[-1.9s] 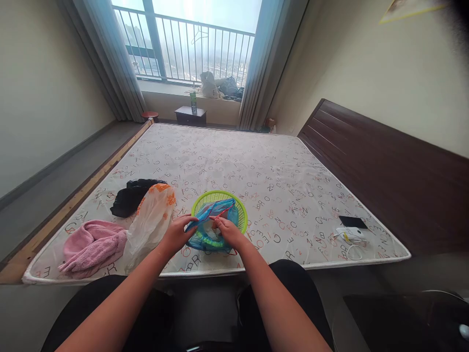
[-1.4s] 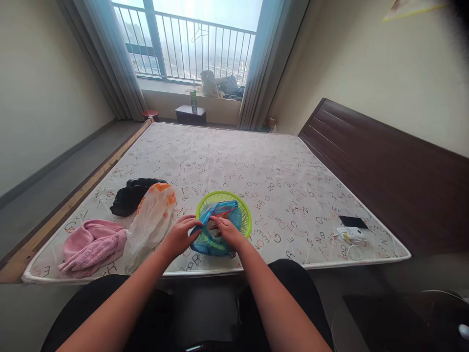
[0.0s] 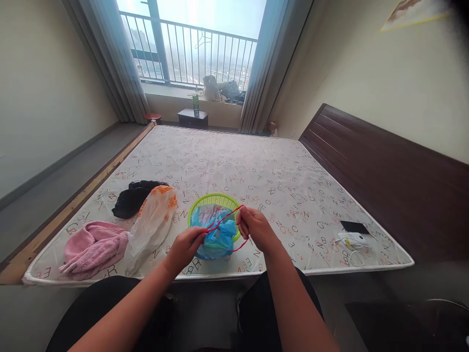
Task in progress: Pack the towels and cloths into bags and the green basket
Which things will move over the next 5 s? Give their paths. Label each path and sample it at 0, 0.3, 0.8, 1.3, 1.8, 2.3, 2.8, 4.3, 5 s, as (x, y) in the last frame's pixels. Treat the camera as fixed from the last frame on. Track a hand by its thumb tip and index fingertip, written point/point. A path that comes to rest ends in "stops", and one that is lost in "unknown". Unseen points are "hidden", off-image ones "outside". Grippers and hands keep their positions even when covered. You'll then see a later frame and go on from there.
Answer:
left hand: (204, 235)/(208, 234) (203, 229)/(206, 229) (210, 234)/(213, 236) (213, 237)/(214, 228) (202, 223)/(201, 233) (197, 219)/(201, 228) (209, 228)/(210, 237) (210, 227)/(213, 225) (215, 230)/(211, 241)
right hand: (240, 208)/(236, 224) (227, 218)/(240, 195) (223, 218)/(222, 222) (216, 225)/(216, 228) (231, 222)/(232, 231) (235, 211)/(224, 218) (215, 224)/(211, 221) (224, 220)/(215, 213) (212, 235)/(217, 235)

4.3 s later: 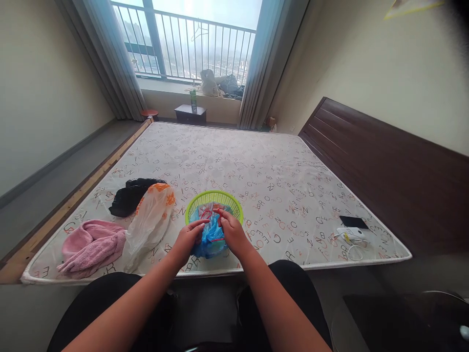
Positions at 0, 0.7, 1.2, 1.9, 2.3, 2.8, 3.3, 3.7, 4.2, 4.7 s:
left hand: (207, 224)/(210, 222) (212, 227)/(209, 238) (207, 223)/(212, 227) (204, 220)/(207, 224) (210, 226)/(212, 230) (209, 224)/(211, 226) (205, 219)/(206, 223) stops
right hand: (221, 217)/(212, 210) (210, 232)/(215, 232) (211, 225)/(212, 225) (212, 222)/(214, 221) (214, 221)/(213, 220) (219, 216)/(223, 207) (214, 220)/(216, 222) (213, 221)/(213, 221) (205, 233)/(202, 233) (206, 234)/(203, 218)

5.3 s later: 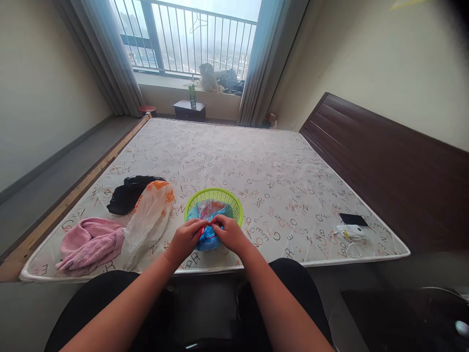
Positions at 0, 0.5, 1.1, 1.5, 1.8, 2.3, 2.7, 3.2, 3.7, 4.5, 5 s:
left hand: (202, 228)/(210, 223) (214, 239)/(221, 239) (195, 215)/(194, 225) (192, 216)/(192, 224) (193, 216)/(194, 224) (205, 224)/(207, 221) (206, 226)/(209, 224) (202, 218)/(204, 212) (204, 221)/(208, 213) (215, 253)/(223, 245) (215, 259)/(225, 255)
right hand: (213, 226)/(210, 228) (212, 218)/(209, 224) (262, 203)/(262, 203) (260, 203)/(259, 207) (251, 198)/(250, 199) (211, 221)/(205, 220) (207, 224)/(198, 223) (209, 225)/(202, 222) (209, 226)/(205, 222) (208, 235)/(206, 214) (229, 213)/(227, 213)

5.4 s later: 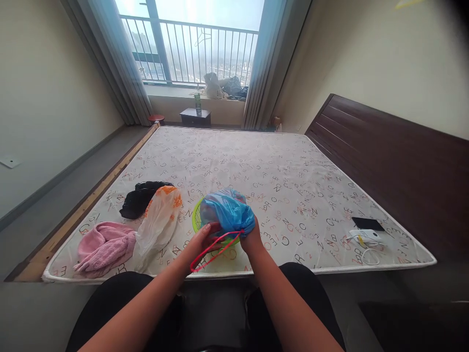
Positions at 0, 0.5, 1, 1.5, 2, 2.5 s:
blue plastic bag with red drawstring: (226, 214) (209, 220) (198, 205) (190, 192) hidden hidden
green plastic basket: (220, 224) (220, 224) (220, 224) (229, 222) (244, 223) (239, 225)
left hand: (212, 224)/(221, 224) (207, 225)/(210, 230) unknown
right hand: (236, 211)/(232, 201) (206, 248)/(196, 240) (210, 253)/(196, 239) (221, 251)/(225, 252) (237, 252)/(241, 257) (231, 255)/(236, 259)

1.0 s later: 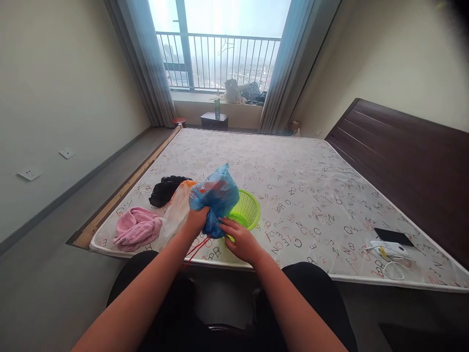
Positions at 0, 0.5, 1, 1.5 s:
blue plastic bag with red drawstring: (219, 195) (212, 184) hidden hidden
green plastic basket: (236, 215) (243, 215) (258, 217) (253, 219)
right hand: (228, 237)/(216, 224) (236, 239)/(239, 241) (251, 242)/(254, 247) (245, 244)/(249, 248)

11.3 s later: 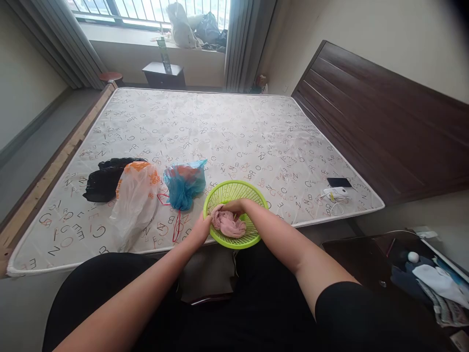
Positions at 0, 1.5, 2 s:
green plastic basket: (236, 215) (221, 204) (221, 202)
pink towel: (228, 222) (130, 193) hidden
left hand: (212, 216)/(215, 207) (129, 195)/(123, 190) unknown
right hand: (217, 210)/(220, 215) (180, 225)/(172, 211) (198, 215)/(193, 208)

